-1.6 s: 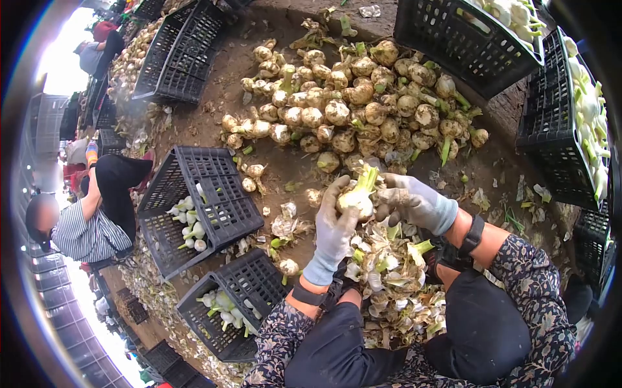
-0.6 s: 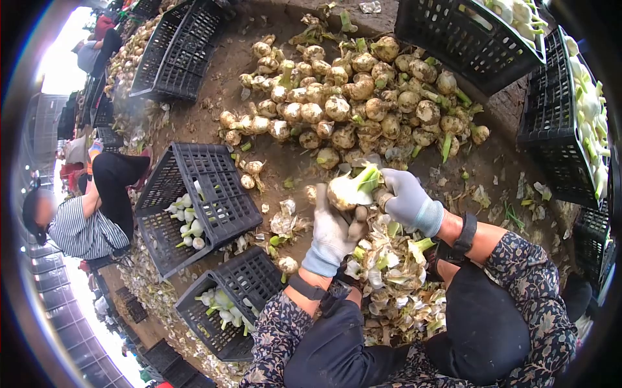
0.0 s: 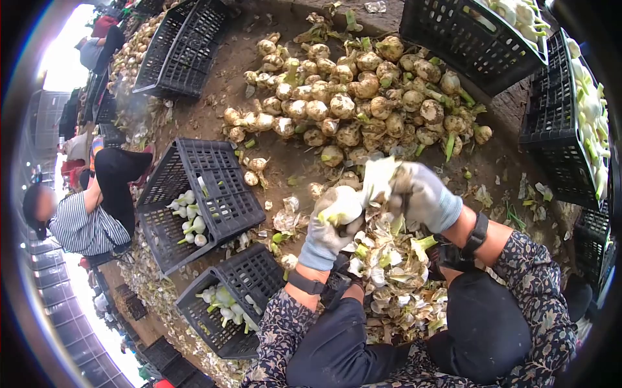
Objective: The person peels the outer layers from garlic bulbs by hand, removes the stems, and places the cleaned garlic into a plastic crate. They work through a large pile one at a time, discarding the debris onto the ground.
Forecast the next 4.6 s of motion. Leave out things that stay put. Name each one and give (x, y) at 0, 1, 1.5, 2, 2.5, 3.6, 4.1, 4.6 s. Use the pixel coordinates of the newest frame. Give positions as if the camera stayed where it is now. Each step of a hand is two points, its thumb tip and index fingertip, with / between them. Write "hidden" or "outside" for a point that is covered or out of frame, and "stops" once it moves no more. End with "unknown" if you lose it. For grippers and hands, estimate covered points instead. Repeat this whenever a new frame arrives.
garlic bulb with green stem: (345, 205) (346, 210) (367, 214) (375, 215) (362, 203) hidden hidden hidden
garlic bulb with green stem: (290, 262) (290, 262) (290, 262) (290, 262) (290, 262) (290, 262) (291, 222) (380, 191)
left hand: (328, 193)/(354, 186) (323, 194)/(350, 197) (350, 207)/(355, 177) (363, 210)/(357, 174) (348, 191)/(359, 186) (232, 280)/(219, 272) (294, 228)/(287, 213) (395, 206)/(371, 164)
right hand: (392, 177)/(385, 182) (366, 200)/(361, 199) (377, 172)/(372, 173) (369, 183)/(372, 183) (370, 216)/(352, 182) (366, 183)/(358, 178) (377, 189)/(370, 196) (386, 168)/(378, 166)

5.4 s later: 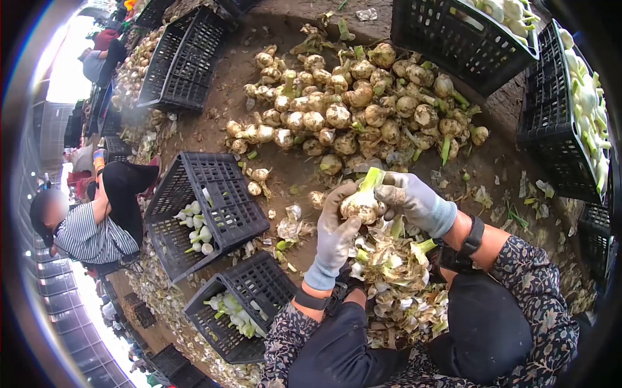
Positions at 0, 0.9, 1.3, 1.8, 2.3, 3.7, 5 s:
garlic bulb with green stem: (360, 206) (356, 208) (353, 204) (349, 206) (377, 238) (387, 229) (235, 329)
left hand: (355, 212)/(352, 187) (367, 220)/(345, 186) (322, 196)/(356, 190) (334, 200)/(354, 199) (366, 224)/(385, 218) (397, 245)/(355, 185) (324, 208)/(309, 186)
right hand: (375, 190)/(367, 192) (375, 186)/(362, 194) (371, 193)/(369, 195) (372, 204)/(369, 207) (396, 192)/(401, 180) (374, 215)/(368, 202) (385, 237)/(377, 226)

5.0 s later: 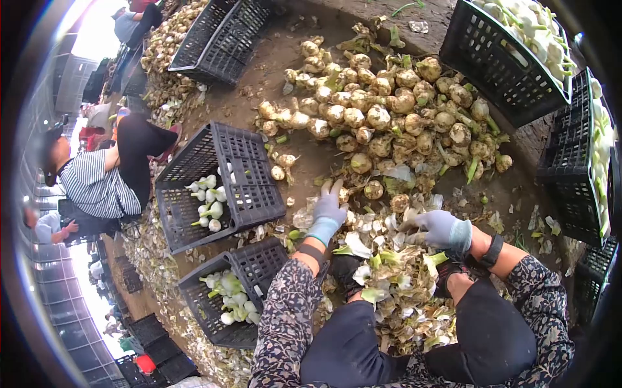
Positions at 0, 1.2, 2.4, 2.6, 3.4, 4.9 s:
garlic bulb with green stem: (340, 195) (379, 198) (361, 210) (361, 206) (409, 238) (393, 220)
left hand: (347, 205)/(336, 180) (360, 183)/(399, 195) (348, 203)/(372, 201) (355, 200)/(375, 196) (411, 242)/(414, 212) (409, 239)/(399, 200)
right hand: (407, 242)/(400, 230) (409, 197)/(403, 193) outside/(368, 359) (390, 367)/(360, 328) (409, 182)/(411, 178) (405, 205)/(403, 208)

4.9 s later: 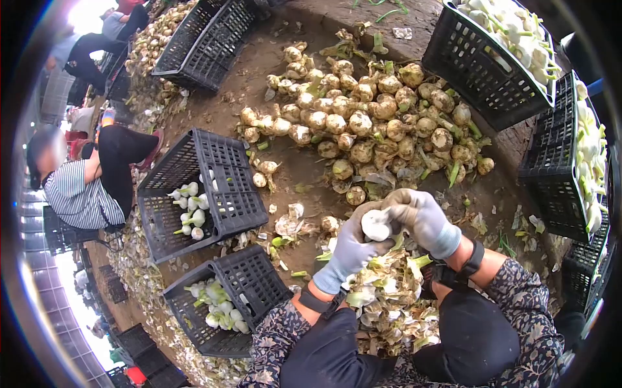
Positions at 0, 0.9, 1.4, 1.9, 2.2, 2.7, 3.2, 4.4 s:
garlic bulb with green stem: (376, 225) (310, 205) hidden hidden hidden hidden hidden hidden
small garlic bulb: (329, 225) (329, 221) (328, 220) (350, 207) (362, 206) (361, 203) (366, 208) (358, 227)
left hand: (394, 243)/(382, 205) (310, 210)/(310, 193) (334, 231)/(341, 217) (341, 205)/(347, 198) (377, 221)/(361, 193) (374, 214)/(357, 193) (358, 206)/(362, 197) (348, 204)/(370, 222)
right hand: (388, 210)/(387, 213) (398, 186)/(394, 192) (384, 224)/(381, 209) (366, 218)/(366, 201) (370, 202)/(370, 198) (384, 203)/(374, 200) (382, 204)/(380, 202) (392, 227)/(389, 204)

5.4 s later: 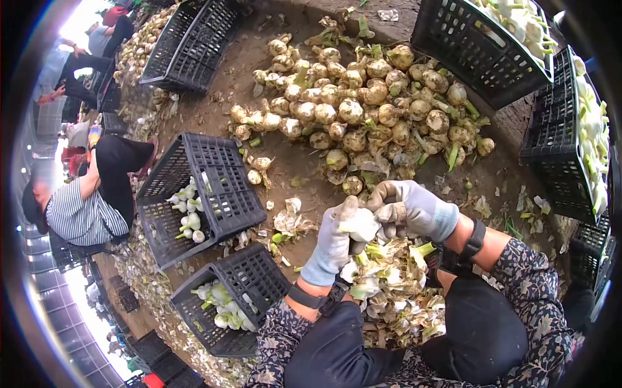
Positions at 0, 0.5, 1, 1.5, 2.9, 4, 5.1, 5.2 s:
small garlic bulb: (362, 225) (356, 218) (358, 210) (349, 217) (346, 220) hidden (366, 228) (366, 229)
small garlic bulb: (353, 185) (353, 185) (353, 185) (353, 185) (353, 185) (377, 195) (360, 193) (367, 199)
left hand: (345, 199)/(368, 211) (341, 193)/(360, 187) (340, 194)/(365, 185) (340, 198)/(351, 175) (339, 199)/(354, 186) (387, 205)/(375, 179) (360, 199)/(366, 182) (358, 202)/(372, 188)
right hand: (378, 218)/(373, 211) (373, 204)/(372, 207) (389, 174)/(388, 177) (376, 217)/(361, 206) (370, 220)/(359, 200) (378, 199)/(384, 182) (381, 194)/(379, 194) (386, 188)/(384, 187)

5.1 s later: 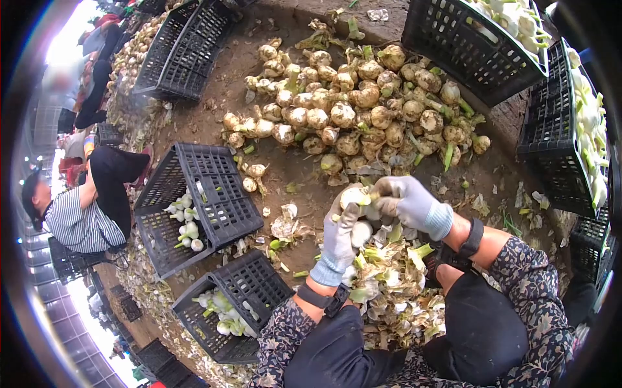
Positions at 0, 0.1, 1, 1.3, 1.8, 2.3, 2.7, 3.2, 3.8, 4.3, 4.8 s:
small garlic bulb: (361, 234) (361, 236) (350, 252) (346, 265) (338, 252) (339, 239) (345, 240) (353, 241) (333, 238) (211, 223) hidden
small garlic bulb: (354, 199) (362, 205) (370, 232) (372, 252) (361, 229) (339, 210) (353, 205) (358, 204) (328, 213) (192, 208) hidden
small garlic bulb: hidden hidden hidden hidden hidden (377, 202) (377, 202) (377, 202) (377, 202) (377, 202) (365, 208)
left hand: (354, 206)/(360, 188) (352, 210)/(366, 193) (362, 231)/(375, 225) (362, 254)/(377, 238) (345, 236)/(366, 222) (336, 219)/(343, 195) (361, 216)/(344, 187) (362, 223)/(357, 190) (308, 201)/(338, 194) (185, 219)/(202, 192) (362, 214)/(351, 199)
right hand: (375, 200)/(374, 200) (380, 192)/(379, 192) (377, 230)/(364, 206) (376, 233)/(373, 230) (375, 216)/(373, 211) (380, 244)/(380, 232) (369, 209)/(364, 196) (376, 194)/(372, 197) (386, 186)/(386, 184) (396, 187)/(398, 181) (369, 221)/(362, 196)

